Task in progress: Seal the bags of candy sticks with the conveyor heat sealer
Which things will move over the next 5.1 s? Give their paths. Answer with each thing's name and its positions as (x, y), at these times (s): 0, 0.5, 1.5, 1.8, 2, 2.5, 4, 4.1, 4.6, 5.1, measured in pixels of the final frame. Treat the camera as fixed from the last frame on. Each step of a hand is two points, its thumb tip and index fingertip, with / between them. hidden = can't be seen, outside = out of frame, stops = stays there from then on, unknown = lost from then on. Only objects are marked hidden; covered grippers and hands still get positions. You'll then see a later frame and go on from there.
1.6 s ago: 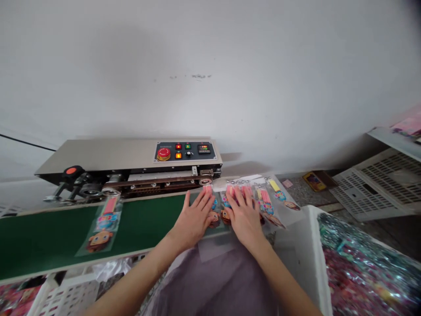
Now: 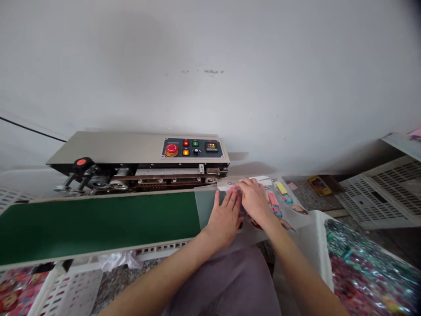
bag of pink candy sticks: (234, 205) (233, 205) (157, 212) (157, 212) (157, 212) (157, 212) hidden hidden hidden hidden
bag of pink candy sticks: hidden hidden (232, 208) (231, 208) (232, 207) (227, 206) (51, 230) (51, 230) hidden hidden
bag of pink candy sticks: hidden hidden hidden hidden hidden hidden (214, 205) (203, 206) (135, 213) (135, 213)
left hand: (244, 217)/(240, 197) (241, 218)/(239, 198) (222, 215)/(222, 202) (239, 218)/(237, 200) (235, 216)/(235, 198) (223, 212)/(229, 195) (218, 216)/(220, 199) (211, 213)/(212, 197) (230, 217)/(231, 200) (233, 216)/(235, 200)
right hand: (241, 189)/(235, 188) (244, 190)/(233, 186) (245, 202)/(243, 191) (243, 207)/(240, 194) (247, 205)/(244, 192) (242, 206)/(239, 194) (233, 206)/(237, 192) (235, 204)/(240, 191) (242, 207)/(243, 193) (240, 208)/(239, 194)

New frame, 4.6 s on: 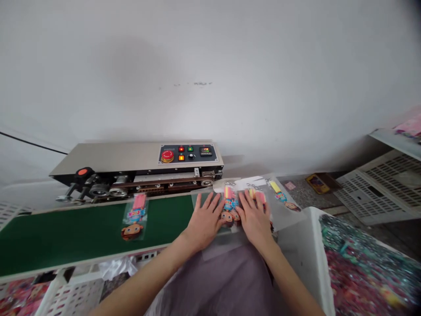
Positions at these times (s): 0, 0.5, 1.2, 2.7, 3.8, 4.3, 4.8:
bag of pink and yellow candy sticks: (228, 205) (221, 206) (171, 211) hidden hidden hidden hidden
bag of pink candy sticks: hidden (232, 207) (221, 208) (38, 235) hidden hidden hidden
bag of pink and yellow candy sticks: hidden hidden (251, 203) (184, 208) hidden hidden hidden
bag of pink candy sticks: hidden hidden hidden (229, 203) (158, 216) hidden hidden
left hand: (227, 217)/(227, 201) (230, 216)/(231, 201) (225, 211)/(224, 198) (208, 215)/(208, 201) (176, 252)/(185, 234) outside outside
right hand: (239, 207)/(239, 194) (236, 208)/(235, 194) (250, 206)/(251, 194) (232, 211)/(226, 197) outside/(271, 289) outside outside

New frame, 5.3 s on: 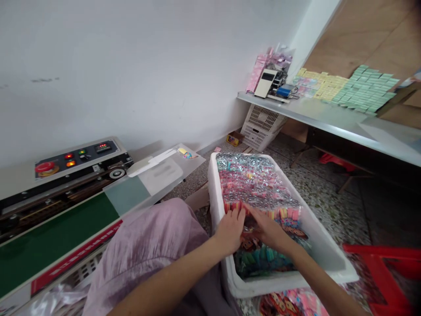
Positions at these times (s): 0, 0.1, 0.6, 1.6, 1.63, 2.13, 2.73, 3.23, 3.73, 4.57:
bag of yellow candy sticks: (186, 154) (186, 154) (186, 154) (186, 154) (186, 154) (180, 154) (172, 157) (145, 173) (129, 181) (5, 228)
stack of candy stick bags: (243, 221) (245, 221) (241, 198) (142, 177) (141, 177) (132, 193) (118, 211) (103, 224) (101, 237) (86, 236)
left hand: (242, 236)/(245, 212) (243, 238)/(245, 215) (241, 211)/(224, 174) (143, 178)/(130, 165) (143, 176)/(130, 165) (128, 187)/(127, 180) (111, 206)/(118, 194) (93, 226)/(105, 206) (88, 245)/(102, 217) (72, 237)/(86, 214)
right hand: (253, 230)/(243, 208) (250, 230)/(240, 211) (243, 204)/(240, 189) (151, 159)/(149, 162) (149, 161)/(148, 162) (174, 147)/(175, 150) (166, 144)/(172, 145) (147, 161)/(150, 158) (141, 191)/(135, 178) (117, 183)/(112, 190)

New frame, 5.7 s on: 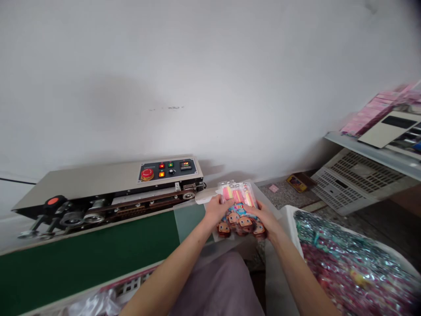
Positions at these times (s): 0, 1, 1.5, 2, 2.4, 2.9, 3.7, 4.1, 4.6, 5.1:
bag of pink and yellow candy sticks: hidden hidden (214, 212) (207, 216) (206, 216) (203, 218) (185, 223) (135, 237) stops
bag of pink candy sticks: hidden hidden hidden hidden hidden hidden (206, 217) (208, 217) (165, 224) (90, 247)
bag of pink and yellow candy sticks: hidden hidden hidden hidden hidden hidden hidden hidden (208, 216) (199, 220)
left hand: (234, 202)/(229, 201) (221, 203)/(214, 197) (208, 205)/(206, 198) (209, 221)/(211, 208) (206, 227)/(214, 207) (208, 225)/(210, 209) (190, 226)/(192, 211) (214, 227)/(215, 209) (195, 224)/(195, 210) (206, 227)/(207, 211)
right hand: (244, 205)/(243, 199) (234, 209)/(232, 193) (229, 211)/(229, 198) (218, 200)/(212, 201) (214, 198)/(211, 200) (224, 215)/(222, 203) (206, 218)/(205, 204) (218, 216)/(213, 205) (224, 214)/(221, 201) (214, 218)/(213, 203)

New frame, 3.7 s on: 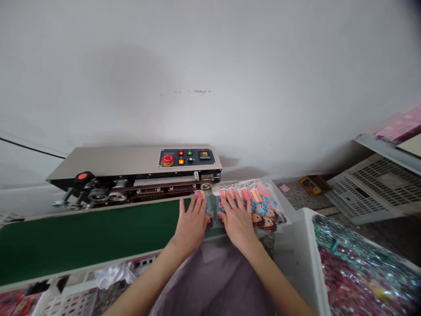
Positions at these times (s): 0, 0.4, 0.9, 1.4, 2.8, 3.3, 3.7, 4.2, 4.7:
bag of pink and yellow candy sticks: (201, 212) (154, 218) (154, 218) (154, 218) hidden hidden hidden hidden hidden
bag of pink candy sticks: (223, 208) (225, 209) (183, 210) (115, 222) hidden hidden hidden hidden hidden
bag of pink and yellow candy sticks: hidden hidden (225, 207) (217, 210) (27, 240) hidden hidden hidden hidden
bag of pink and yellow candy sticks: hidden hidden hidden hidden (226, 210) (222, 211) (221, 212) (216, 218) (216, 226)
left hand: (207, 215)/(208, 201) (231, 219)/(232, 202) (212, 214)/(212, 201) (223, 218)/(223, 202) (226, 216)/(227, 203) (226, 221)/(228, 203) (225, 222)/(227, 204) (221, 195)/(220, 197) (220, 205)/(221, 210)
right hand: (223, 210)/(222, 196) (236, 209)/(230, 197) (242, 208)/(239, 195) (230, 211)/(230, 196) (236, 204)/(233, 193) (233, 203)/(228, 194) (226, 188)/(223, 190) (230, 196)/(230, 197) (228, 204)/(228, 204)

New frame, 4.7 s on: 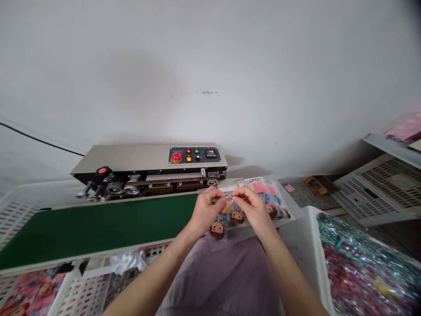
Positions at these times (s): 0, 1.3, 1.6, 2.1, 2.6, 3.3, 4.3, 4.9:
bag of pink and yellow candy sticks: (222, 218) (226, 204) (219, 203) (169, 210) (169, 210) hidden hidden hidden
bag of pink candy sticks: hidden hidden hidden (233, 204) (230, 205) (207, 206) (79, 220) hidden
bag of pink and yellow candy sticks: hidden hidden hidden hidden hidden (225, 203) (225, 204) (217, 204)
left hand: (226, 198)/(227, 204) (231, 215)/(230, 199) (223, 213)/(222, 198) (235, 214)/(238, 199) (235, 215)/(236, 197) (215, 208)/(213, 194) (229, 212)/(229, 196) (219, 210)/(220, 195)
right hand: (234, 198)/(233, 198) (244, 193)/(240, 188) (239, 206)/(238, 194) (239, 202)/(238, 195) (240, 204)/(236, 194) (228, 204)/(226, 193) (229, 190)/(222, 188) (241, 205)/(236, 195)

